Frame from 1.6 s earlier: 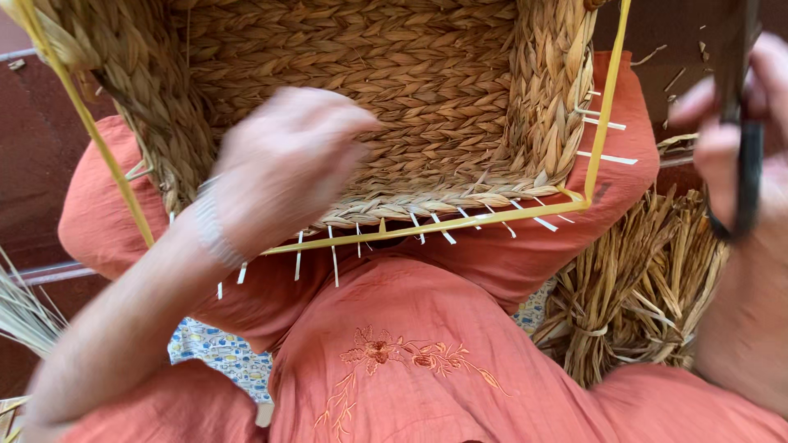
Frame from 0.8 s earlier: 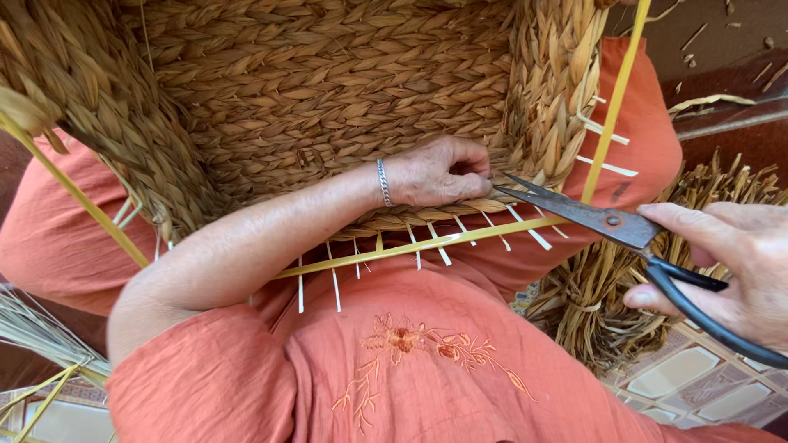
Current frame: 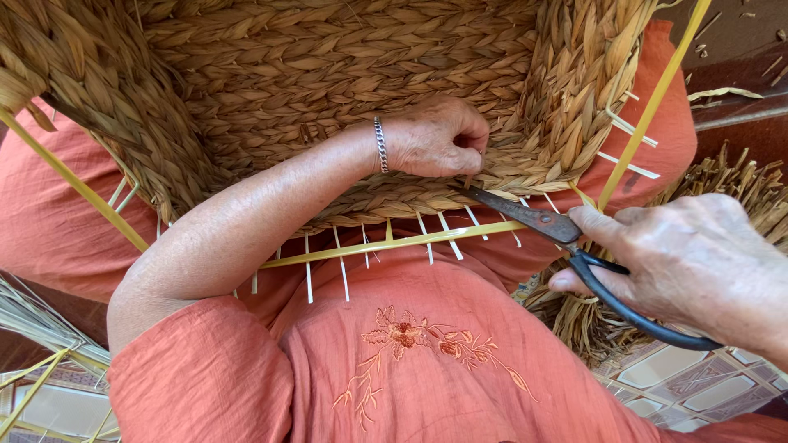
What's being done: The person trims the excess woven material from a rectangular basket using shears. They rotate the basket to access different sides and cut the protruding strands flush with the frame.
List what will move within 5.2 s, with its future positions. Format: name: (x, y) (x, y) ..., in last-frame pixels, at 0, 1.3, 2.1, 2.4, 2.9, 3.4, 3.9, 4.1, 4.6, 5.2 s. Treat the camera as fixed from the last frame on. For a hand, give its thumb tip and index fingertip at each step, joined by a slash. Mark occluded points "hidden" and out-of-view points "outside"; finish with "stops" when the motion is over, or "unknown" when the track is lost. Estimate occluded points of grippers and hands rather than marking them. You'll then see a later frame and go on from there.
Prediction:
large black-handled metal shears: (569, 236) (598, 227) (633, 244) (619, 238) (591, 230) (603, 244) (576, 224) (564, 221) (532, 215) (555, 202)
left hand: (475, 166)/(459, 163) (484, 156)/(477, 155) (476, 178)/(478, 177) (481, 170)/(481, 172) (488, 172)/(489, 173) (471, 150)/(469, 147) (453, 159)/(442, 156) (451, 164)/(445, 155) (447, 166)/(446, 156) (440, 72)/(439, 60)
right hand: (564, 282)/(582, 205) (584, 286)/(636, 223) (619, 314)/(656, 218) (610, 310)/(646, 210) (576, 288)/(637, 229) (591, 287)/(645, 244) (553, 283)/(615, 220) (553, 277)/(618, 230) (518, 270)/(578, 222) (540, 249)/(572, 203)

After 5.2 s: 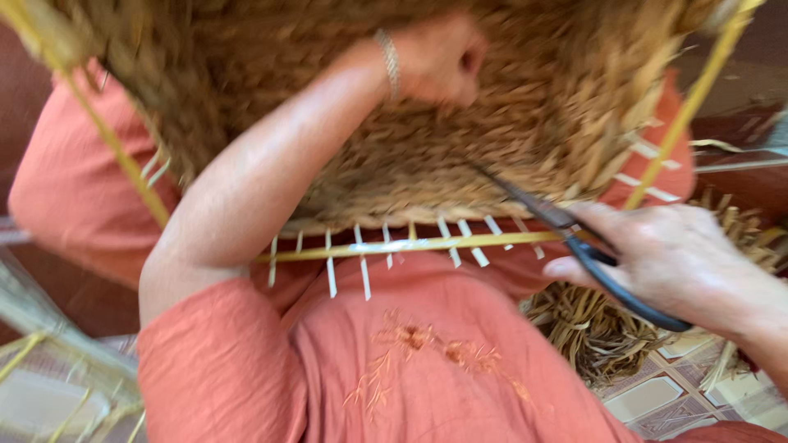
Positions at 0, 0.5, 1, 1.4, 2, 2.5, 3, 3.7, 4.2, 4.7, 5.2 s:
rectangular woven basket with yellow frame: (376, 98) (376, 98) (382, 97) (383, 97) (384, 97) (388, 95) stops
large black-handled metal shears: (566, 226) (512, 210) (485, 203) (456, 200) (475, 203) (488, 179) (461, 188) (482, 168) (432, 172) (421, 177) (497, 145)
left hand: (463, 95)/(464, 84) (362, 137)/(365, 142) (339, 179)/(354, 183) (339, 175)/(351, 179) (308, 139)/(315, 133) (358, 171)/(366, 169) (365, 162)/(372, 158) (345, 159)/(360, 153) (335, 158)/(342, 152) (340, 156)/(347, 150) (378, 164)/(386, 157)
right hand: (551, 270)/(581, 229) (511, 269)/(518, 197) (494, 261)/(497, 188) (462, 247)/(471, 192) (482, 245)/(495, 193) (491, 229)/(510, 164) (461, 221)/(488, 184) (477, 211)/(499, 148) (429, 217)/(447, 155) (414, 208)/(449, 183) (484, 209)/(515, 121)

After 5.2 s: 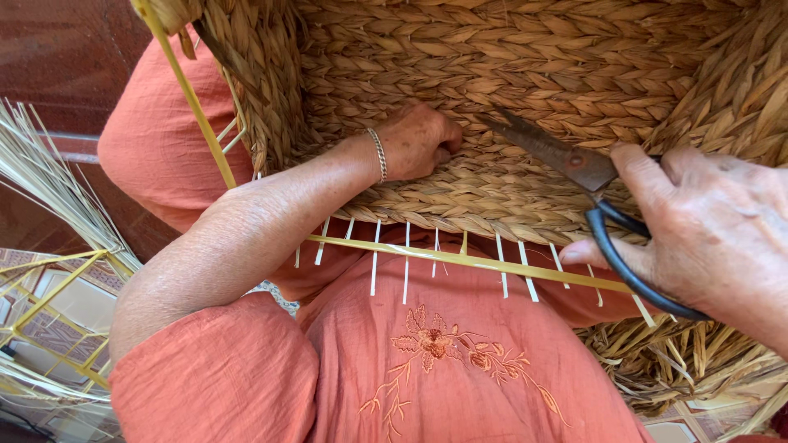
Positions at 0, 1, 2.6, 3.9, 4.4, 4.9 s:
rectangular woven basket with yellow frame: (486, 98) (480, 97) (533, 64) (547, 88) (562, 96) (541, 82)
large black-handled metal shears: (593, 178) (558, 214) outside hidden (685, 320) (588, 305)
left hand: (445, 159)/(455, 153) (428, 147)/(445, 124) outside (403, 125)/(392, 117) (565, 204)/(577, 189) (592, 192)/(587, 180)
right hand: (559, 247)/(623, 153) (549, 247)/(592, 219) outside unknown

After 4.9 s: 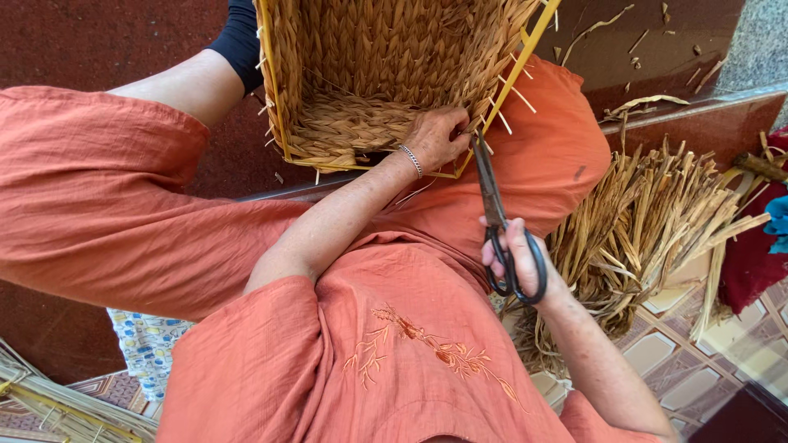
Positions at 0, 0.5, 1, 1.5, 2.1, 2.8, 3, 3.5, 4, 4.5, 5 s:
rectangular woven basket with yellow frame: (388, 62) (384, 59) (393, 60) (393, 57) (388, 63) (381, 69) (384, 79) (375, 82) (387, 87) stops
large black-handled metal shears: (495, 219) (473, 207) (473, 213) (478, 199) (489, 230) (467, 204) (474, 207) (451, 210) (402, 197) (401, 190) (445, 189)
left hand: (465, 136)/(457, 128) (459, 121)/(456, 125) (458, 114)/(461, 125) (457, 115)/(459, 124) (469, 132)/(454, 130) (453, 127)/(447, 129) (424, 92)/(424, 89) (384, 146)/(384, 138) (377, 132)/(380, 125) (376, 106)/(376, 103) (309, 56)/(309, 49)
right hand: (518, 220)/(484, 222) (494, 206)/(461, 211) (493, 209)/(459, 217) (487, 197)/(463, 206) (510, 233)/(476, 233) (478, 199)/(452, 215) (489, 208)/(461, 222) (436, 242)/(463, 197) (389, 227)/(415, 181) (396, 211)/(414, 175) (433, 223)/(449, 187)

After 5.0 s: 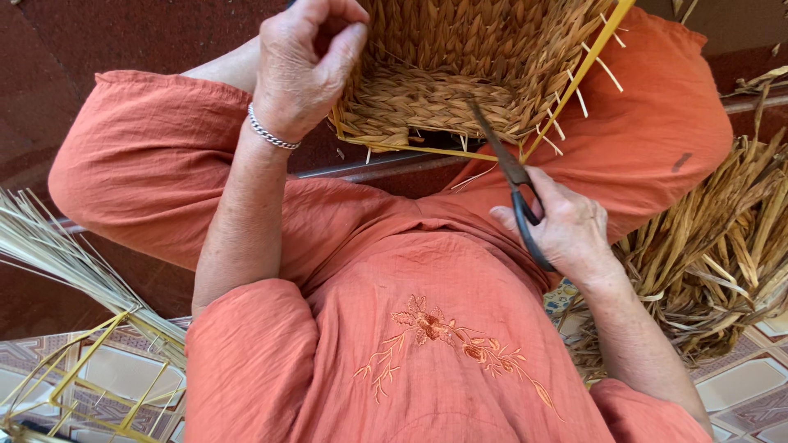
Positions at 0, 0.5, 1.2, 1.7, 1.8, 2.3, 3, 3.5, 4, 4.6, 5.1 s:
rectangular woven basket with yellow frame: (462, 55) (462, 55) (458, 39) (460, 35) (460, 37) (464, 42) (451, 45) (471, 46) (483, 46) (478, 31) (461, 26)
large black-handled metal shears: (513, 175) (439, 162) (427, 151) (439, 150) (440, 149) (427, 162) (536, 189) (529, 184) (521, 159) (521, 150) (515, 144)
left hand: (364, 23)/(363, 14) (289, 96)/(250, 75) (305, 107)/(354, 96) (323, 102)/(350, 93) (322, 102)/(350, 94) (321, 105)/(354, 95) (311, 102)/(291, 77) (522, 87)/(524, 70) (513, 98)/(513, 101) (505, 52)/(517, 10) (488, 40)/(496, 24)
right hand: (495, 213)/(520, 173) (444, 187)/(443, 146) (433, 169)/(424, 133) (448, 177)/(444, 138) (445, 176)/(445, 137) (436, 184)/(431, 142) (548, 199)/(522, 189) (556, 171)/(510, 192) (548, 140)/(503, 166) (548, 140)/(501, 159) (540, 131)/(491, 151)

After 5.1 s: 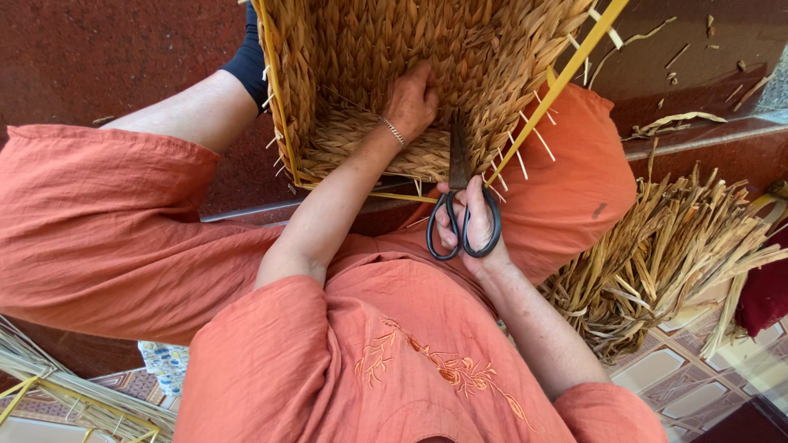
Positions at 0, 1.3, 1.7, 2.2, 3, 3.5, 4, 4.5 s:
rectangular woven basket with yellow frame: (406, 74) outside outside (210, 42) (203, 79) (141, 94) (103, 111) (141, 122)
large black-handled metal shears: (459, 185) (532, 229) (556, 184) (442, 116) (366, 119) (307, 169) (316, 66) (307, 35)
left hand: (430, 86)/(437, 73) (544, 2)/outside outside outside (106, 121)/(132, 74) (121, 160)/(4, 139) (196, 193)/(70, 160) (116, 211)/outside
right hand: (480, 176)/(438, 189) (522, 255)/(516, 216) (551, 215)/(536, 172) (442, 137)/(427, 111) (356, 150)/(346, 110) (305, 203)/(298, 147) (313, 105)/(304, 73) (300, 72)/(306, 26)

